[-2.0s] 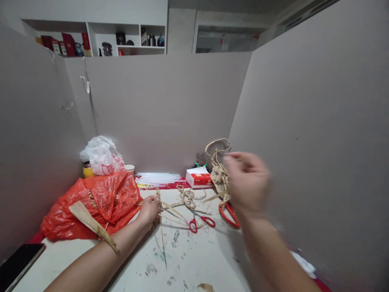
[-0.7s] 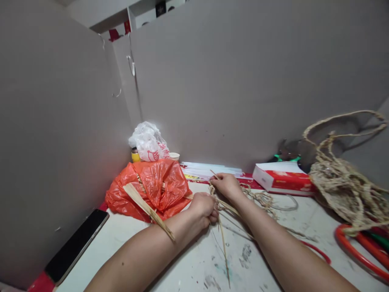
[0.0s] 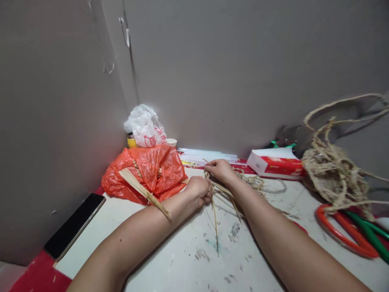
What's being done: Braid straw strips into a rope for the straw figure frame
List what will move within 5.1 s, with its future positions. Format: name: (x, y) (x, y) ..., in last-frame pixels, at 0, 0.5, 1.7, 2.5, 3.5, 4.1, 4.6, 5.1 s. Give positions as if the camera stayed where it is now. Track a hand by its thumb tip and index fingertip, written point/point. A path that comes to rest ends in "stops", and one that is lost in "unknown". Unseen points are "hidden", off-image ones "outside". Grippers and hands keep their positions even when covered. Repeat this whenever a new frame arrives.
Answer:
long straw strip: (234, 207) (237, 203) (271, 244) (292, 237) (264, 283) (264, 283) (267, 286) (231, 235)
thin straw strip: (216, 227) (218, 235) (225, 265) stops
left hand: (217, 185)/(211, 184) (214, 189)/(210, 187) (215, 184)/(211, 185) (218, 186)/(213, 187) (213, 187)/(209, 189) (200, 172)/(199, 174) (253, 270)/(252, 267) (245, 247)/(244, 229)
right hand: (206, 168)/(207, 171) (212, 164)/(212, 169) (213, 187)/(215, 190) (240, 173)/(233, 181) (210, 184)/(218, 190) stops

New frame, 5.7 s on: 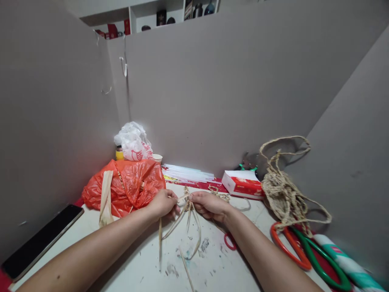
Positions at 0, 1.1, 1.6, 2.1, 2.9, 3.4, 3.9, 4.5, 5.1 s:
long straw strip: (160, 229) (175, 244) (182, 254) (187, 247) (161, 234) (165, 235) (161, 234) (165, 241) (180, 244)
left hand: (178, 201)/(178, 201) (190, 203)/(187, 205) (192, 202)/(190, 205) (193, 204)/(188, 204) (188, 198)/(184, 199) (186, 193)/(182, 196) (184, 195)/(180, 197) (182, 192)/(183, 195) (191, 203)/(188, 199)

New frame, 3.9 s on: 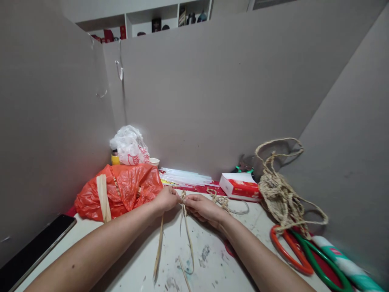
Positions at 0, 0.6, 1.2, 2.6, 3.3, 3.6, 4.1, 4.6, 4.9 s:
long straw strip: (160, 243) (164, 252) (180, 254) hidden hidden hidden hidden hidden hidden
left hand: (182, 201)/(179, 203) (181, 198)/(182, 201) (191, 209)/(186, 204) (189, 205)/(186, 211) (191, 205)/(189, 209) (190, 204)/(183, 204) (188, 199)/(186, 201) (189, 202)/(182, 201) (190, 204)/(185, 204)
right hand: (182, 201)/(190, 207) (183, 200)/(188, 203) (185, 202)/(191, 204) (189, 208)/(192, 213) (193, 206)/(196, 214) (191, 210)/(192, 221) (192, 192)/(197, 204) (185, 196)/(190, 205) (185, 198)/(192, 208)

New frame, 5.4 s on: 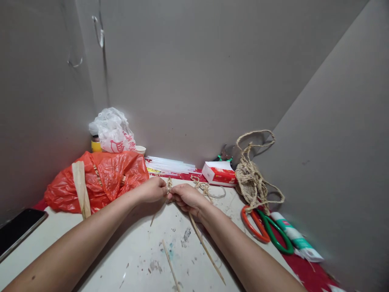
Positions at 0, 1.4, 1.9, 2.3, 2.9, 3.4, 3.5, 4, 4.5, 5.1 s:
thin straw strip: (171, 266) (171, 266) (171, 266) (171, 266) (179, 253) (173, 197) (173, 196) (195, 228) (196, 229) hidden
left hand: (168, 192)/(165, 198) (172, 193)/(170, 197) (156, 185)/(155, 189) (179, 214)/(169, 219) (165, 251)/(169, 258) (163, 198)/(165, 200) (165, 193)/(166, 195) (170, 190)/(168, 190) (170, 190)/(170, 195) (174, 188)/(173, 195)
right hand: (170, 192)/(171, 196) (172, 194)/(173, 197) (174, 192)/(177, 195) (174, 191)/(178, 194) (173, 189)/(177, 192) (175, 188)/(180, 190) (175, 188)/(181, 189) (176, 190)/(181, 191) (176, 191)/(181, 191) (172, 192)/(175, 195)

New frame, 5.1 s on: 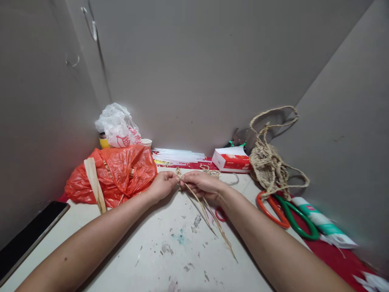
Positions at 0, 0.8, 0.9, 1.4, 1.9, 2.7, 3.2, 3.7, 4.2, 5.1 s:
left hand: (182, 178)/(181, 184) (180, 181)/(176, 186) (178, 182)/(176, 185) (181, 181)/(176, 185) (178, 177)/(172, 180) (177, 180)/(177, 184) (177, 187)/(180, 191) (179, 185)/(180, 188) (180, 182)/(181, 188) (182, 185)/(180, 190)
right hand: (180, 181)/(183, 184) (184, 184)/(187, 190) (180, 185)/(182, 192) (176, 193)/(176, 199) (178, 172)/(180, 182) (180, 182)/(180, 185) (176, 183)/(185, 187) (180, 185)/(184, 185) (181, 184)/(181, 188) (187, 186)/(187, 192)

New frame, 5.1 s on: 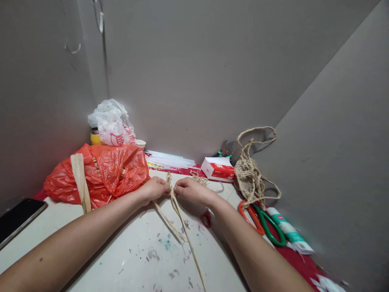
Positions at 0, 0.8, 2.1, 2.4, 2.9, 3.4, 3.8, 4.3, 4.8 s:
left hand: (172, 189)/(170, 194) (171, 189)/(164, 191) (172, 189)/(168, 192) (170, 191)/(172, 197) (170, 193)/(171, 197) (166, 187)/(168, 193) (166, 191)/(165, 196) (169, 190)/(163, 193) (169, 188)/(159, 187)
right hand: (177, 190)/(177, 196) (169, 203)/(172, 211) (170, 188)/(175, 192) (168, 189)/(174, 192) (168, 191)/(174, 192) (168, 190)/(170, 193) (168, 195)/(168, 201) (168, 192)/(170, 199) (173, 178)/(176, 188)

